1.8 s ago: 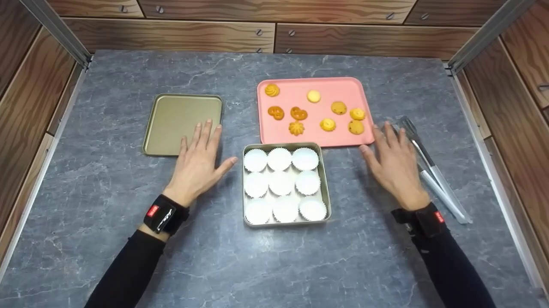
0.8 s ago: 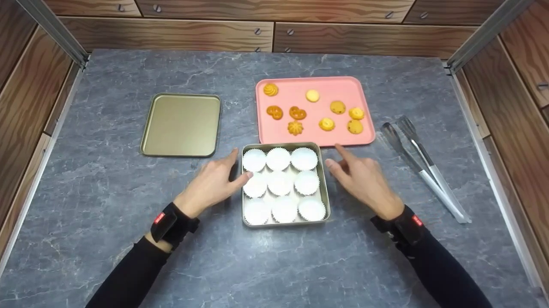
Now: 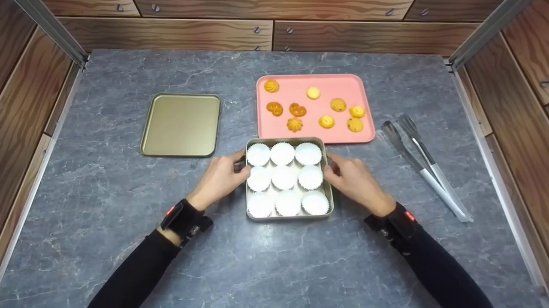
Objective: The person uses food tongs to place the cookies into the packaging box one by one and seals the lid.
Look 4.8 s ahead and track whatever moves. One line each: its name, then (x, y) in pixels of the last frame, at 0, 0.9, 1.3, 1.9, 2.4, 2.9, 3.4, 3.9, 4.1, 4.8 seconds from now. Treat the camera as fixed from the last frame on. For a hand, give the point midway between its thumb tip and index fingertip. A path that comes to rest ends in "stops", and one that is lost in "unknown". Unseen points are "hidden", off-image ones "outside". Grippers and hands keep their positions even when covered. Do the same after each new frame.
square metal tin with paper cups: (288, 179) (294, 163) stops
pink tray: (315, 109) (316, 98) stops
metal food tongs: (428, 168) (428, 168) (428, 168) (428, 168) (428, 168) (428, 168) (428, 167) (429, 168) (429, 168) (426, 157)
yellow swirl cookie: (327, 121) (327, 110) stops
brown pretzel cookie: (298, 110) (299, 99) stops
round chocolate chip cookie: (355, 125) (355, 114) stops
flower-shaped cookie: (294, 125) (296, 112) stops
left hand: (256, 162) (264, 146) (263, 151) stops
right hand: (331, 165) (336, 156) (337, 156) (360, 145) (401, 143) (427, 147) (423, 163) (422, 168) (423, 168) (422, 156)

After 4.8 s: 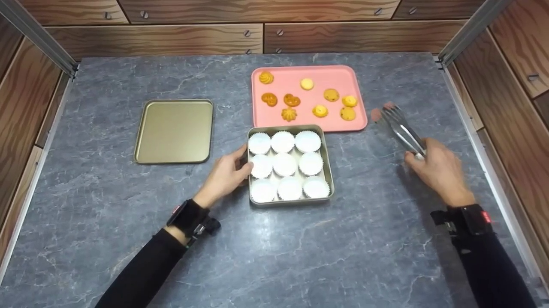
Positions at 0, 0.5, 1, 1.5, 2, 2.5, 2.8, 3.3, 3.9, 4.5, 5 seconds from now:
metal food tongs: (419, 154) (390, 144) (371, 137) (365, 137) (366, 137) (366, 136) (349, 138) (319, 154) (311, 155) (312, 157) (338, 130)
yellow swirl cookie: (320, 110) (320, 110) (320, 110) (320, 110) (323, 109) (320, 106) (299, 106) (263, 134) (258, 141) (259, 148) (259, 148)
right hand: (416, 153) (388, 141) (369, 137) (363, 143) (362, 144) (364, 137) (350, 142) (321, 160) (315, 165) (316, 165) (341, 134)

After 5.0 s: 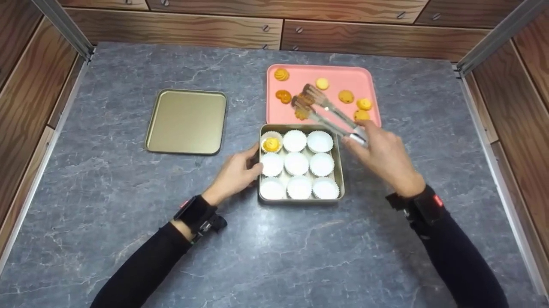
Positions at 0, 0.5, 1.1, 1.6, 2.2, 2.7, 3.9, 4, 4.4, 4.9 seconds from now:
metal food tongs: (354, 133) (355, 113) (356, 112) (356, 116) (365, 128) (365, 153) (350, 161) (350, 162) (355, 160) (396, 145)
brown pretzel cookie: (306, 99) (306, 99) (308, 100) (310, 100) (315, 100) (310, 120) (296, 138) (293, 142) stops
right hand: (355, 137) (357, 125) (358, 124) (357, 126) (368, 134) (368, 157) (352, 167) (352, 167) (356, 163) (395, 151)

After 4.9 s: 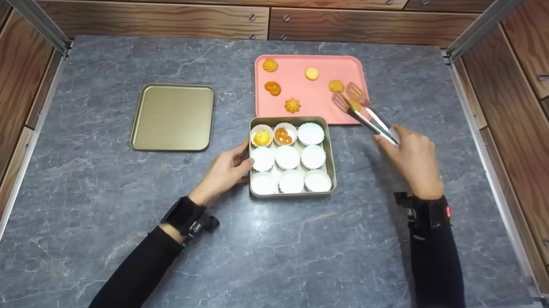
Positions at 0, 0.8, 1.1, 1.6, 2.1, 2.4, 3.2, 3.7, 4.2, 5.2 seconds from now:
metal food tongs: (387, 134) (398, 137) (397, 137) (395, 138) (394, 140) (394, 140) (390, 131) (396, 135) (397, 135) (386, 147)
round chocolate chip cookie: (353, 106) (353, 106) (353, 107) (344, 109) (342, 113) (340, 113) (345, 107) (348, 106) (350, 104) (324, 111)
right hand: (387, 141) (397, 148) (397, 147) (395, 145) (393, 147) (392, 147) (389, 136) (394, 141) (395, 142) (385, 150)

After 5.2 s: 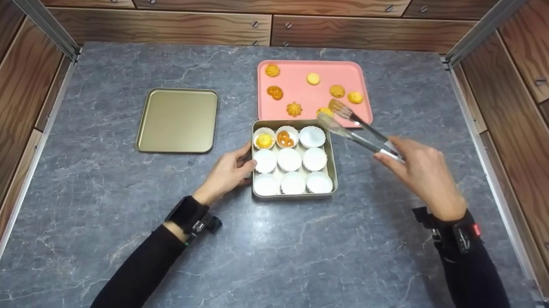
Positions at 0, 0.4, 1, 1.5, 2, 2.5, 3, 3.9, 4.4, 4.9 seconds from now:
metal food tongs: (386, 150) (380, 154) (374, 148) (370, 148) (373, 141) (373, 118) (359, 114) (348, 110) (350, 117) (349, 121)
round chocolate chip cookie: (325, 115) (317, 126) (315, 133) (310, 140) stops
flower-shaped cookie: (294, 109) (294, 109) (294, 109) (294, 109) (294, 109) (294, 109) (294, 109) (299, 104) (303, 100) (305, 99)
right hand: (385, 153) (378, 160) (375, 155) (369, 153) (373, 145) (374, 126) (359, 122) (351, 122) (352, 128) (351, 131)

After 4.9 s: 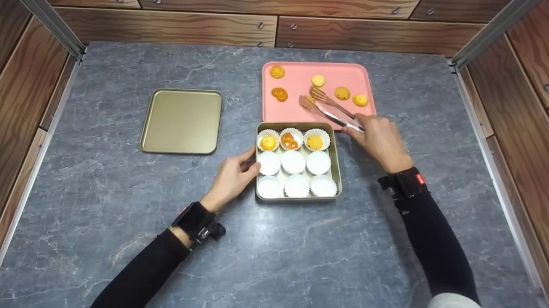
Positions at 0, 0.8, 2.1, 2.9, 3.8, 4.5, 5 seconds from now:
metal food tongs: (353, 124) (361, 125) (354, 149) (333, 167) (329, 168) (329, 167) (344, 159)
flower-shaped cookie: (310, 101) (317, 99) (296, 121) (273, 153) (270, 162) (269, 165) (268, 167)
right hand: (355, 134) (362, 134) (356, 152) (338, 173) (331, 174) (332, 173) (348, 164)

